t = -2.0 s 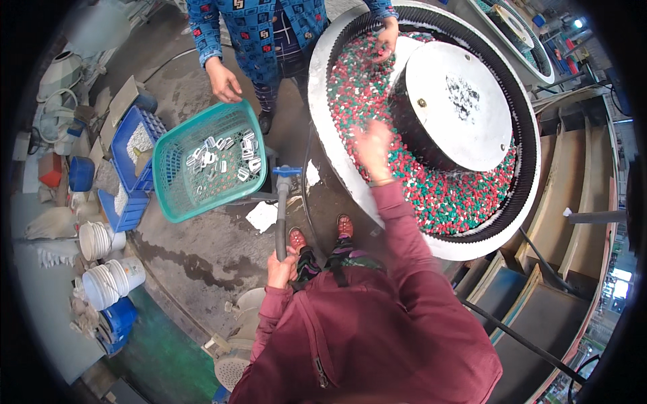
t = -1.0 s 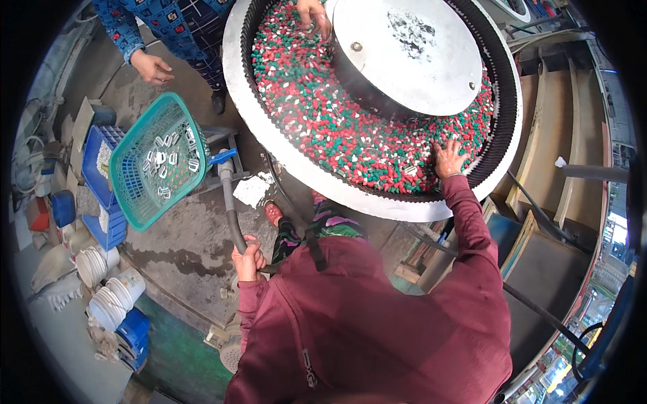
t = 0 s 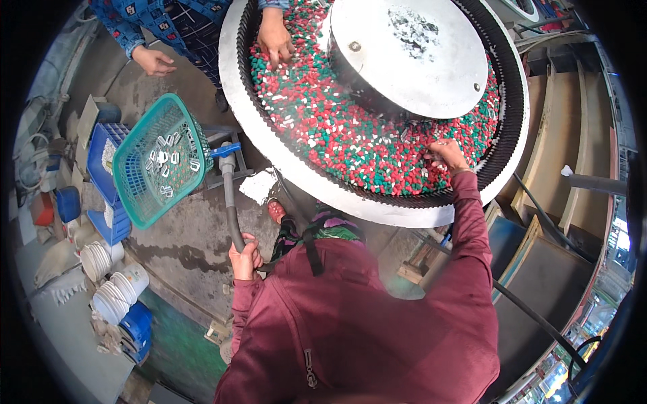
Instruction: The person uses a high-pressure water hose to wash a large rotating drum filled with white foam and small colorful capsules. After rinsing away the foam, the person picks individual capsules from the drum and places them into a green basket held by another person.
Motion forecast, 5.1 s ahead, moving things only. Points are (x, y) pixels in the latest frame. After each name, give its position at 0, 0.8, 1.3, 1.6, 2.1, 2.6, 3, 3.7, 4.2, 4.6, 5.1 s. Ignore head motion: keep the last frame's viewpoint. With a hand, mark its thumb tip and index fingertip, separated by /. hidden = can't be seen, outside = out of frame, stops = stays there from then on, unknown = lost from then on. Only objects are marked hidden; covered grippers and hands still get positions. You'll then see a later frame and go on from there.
grey water hose with blue valve: (229, 202) (237, 207) (231, 203) (227, 208) (237, 206) (227, 203) (222, 212) (222, 218) (214, 238) (258, 245) (327, 261)
small silver metal buckle: hidden hidden hidden hidden hidden (432, 159) (406, 137) hidden hidden hidden hidden
left hand: (254, 241)/(251, 237) (261, 248)/(259, 243) (255, 244)/(252, 239) (254, 247)/(251, 243) (259, 249)/(257, 246) (249, 244)/(245, 239) (244, 249)/(241, 245) (240, 246)/(237, 243) (222, 288)/(220, 283) (252, 308)/(251, 300) (281, 316)/(285, 306)
right hand: (428, 147)/(428, 146) (414, 171)/(411, 165) (421, 166)/(415, 153) (435, 154)/(434, 147) (418, 167)/(422, 156) (430, 158)/(430, 158) (412, 140)/(405, 134) (138, 143)/(150, 125) (217, 170)/(221, 156) (297, 169)/(294, 173) (372, 210)/(376, 216)

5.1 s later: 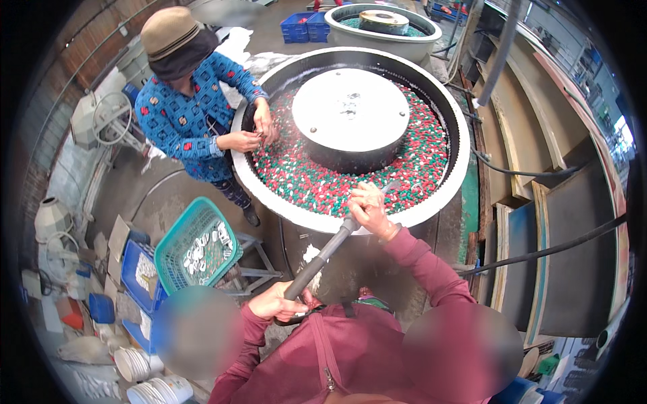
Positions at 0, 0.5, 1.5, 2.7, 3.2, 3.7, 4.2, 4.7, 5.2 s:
grey water hose with blue valve: (332, 248) (372, 240) (403, 200) (348, 194) (369, 224) (331, 215) (375, 210) (405, 176) (340, 211)
left hand: (309, 310)/(311, 301) (383, 289)/(378, 283) (431, 235)/(422, 237) (359, 220)/(358, 221) (376, 259)/(363, 240) (337, 243)/(329, 223) (368, 241)/(361, 218) (401, 209)/(394, 192) (353, 243)/(333, 234)
right hand: (349, 204)/(356, 210) (387, 172)/(383, 175) (397, 159)/(397, 161) (343, 158)/(343, 156) (373, 200)/(371, 189) (442, 176)/(450, 174) (449, 161)/(458, 136) (426, 157)/(426, 157) (364, 185)/(366, 182)

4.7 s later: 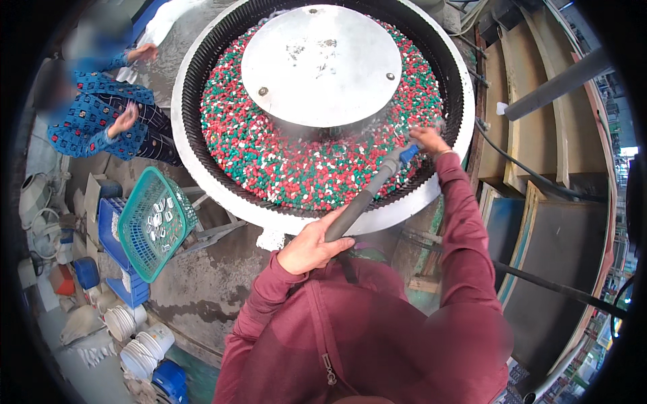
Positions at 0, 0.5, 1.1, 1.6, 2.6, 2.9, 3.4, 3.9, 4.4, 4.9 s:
grey water hose with blue valve: (368, 194) (278, 220) (279, 236) (260, 235) (265, 246) (264, 237) (236, 252) (234, 254) (198, 259) (242, 241)
left hand: (350, 246)/(349, 210) (284, 274)/(268, 249) (283, 280)/(270, 255) (272, 287)/(256, 268) (272, 299)/(261, 278) (267, 290)/(260, 269) (239, 294)/(238, 270) (238, 284)/(243, 262) (202, 293)/(205, 271) (220, 281)/(221, 256)
right hand: (414, 133)/(415, 131) (332, 151)/(336, 145) (369, 166)/(364, 157) (291, 150)/(290, 142) (388, 173)/(384, 155) (391, 170)/(391, 166) (395, 160)/(402, 156) (192, 169)/(206, 167) (223, 189)/(225, 173) (285, 211)/(285, 193)

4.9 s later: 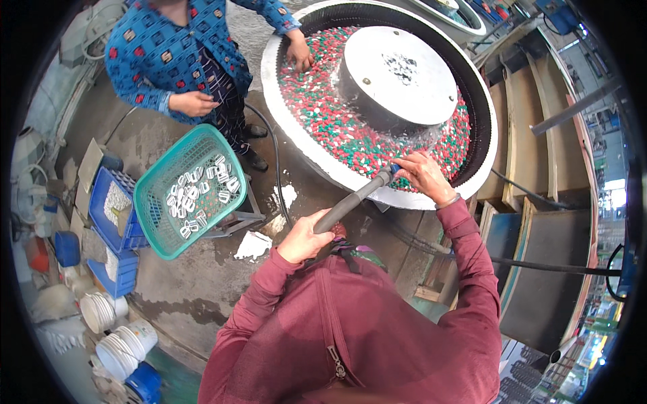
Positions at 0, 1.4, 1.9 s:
grey water hose with blue valve: (357, 197) (276, 235) (354, 238)
left hand: (333, 235)/(335, 209) (302, 262)/(298, 253) (365, 248)/(360, 249)
right hand: (397, 175)/(396, 161) (416, 170)/(418, 165) (442, 143)/(438, 140)

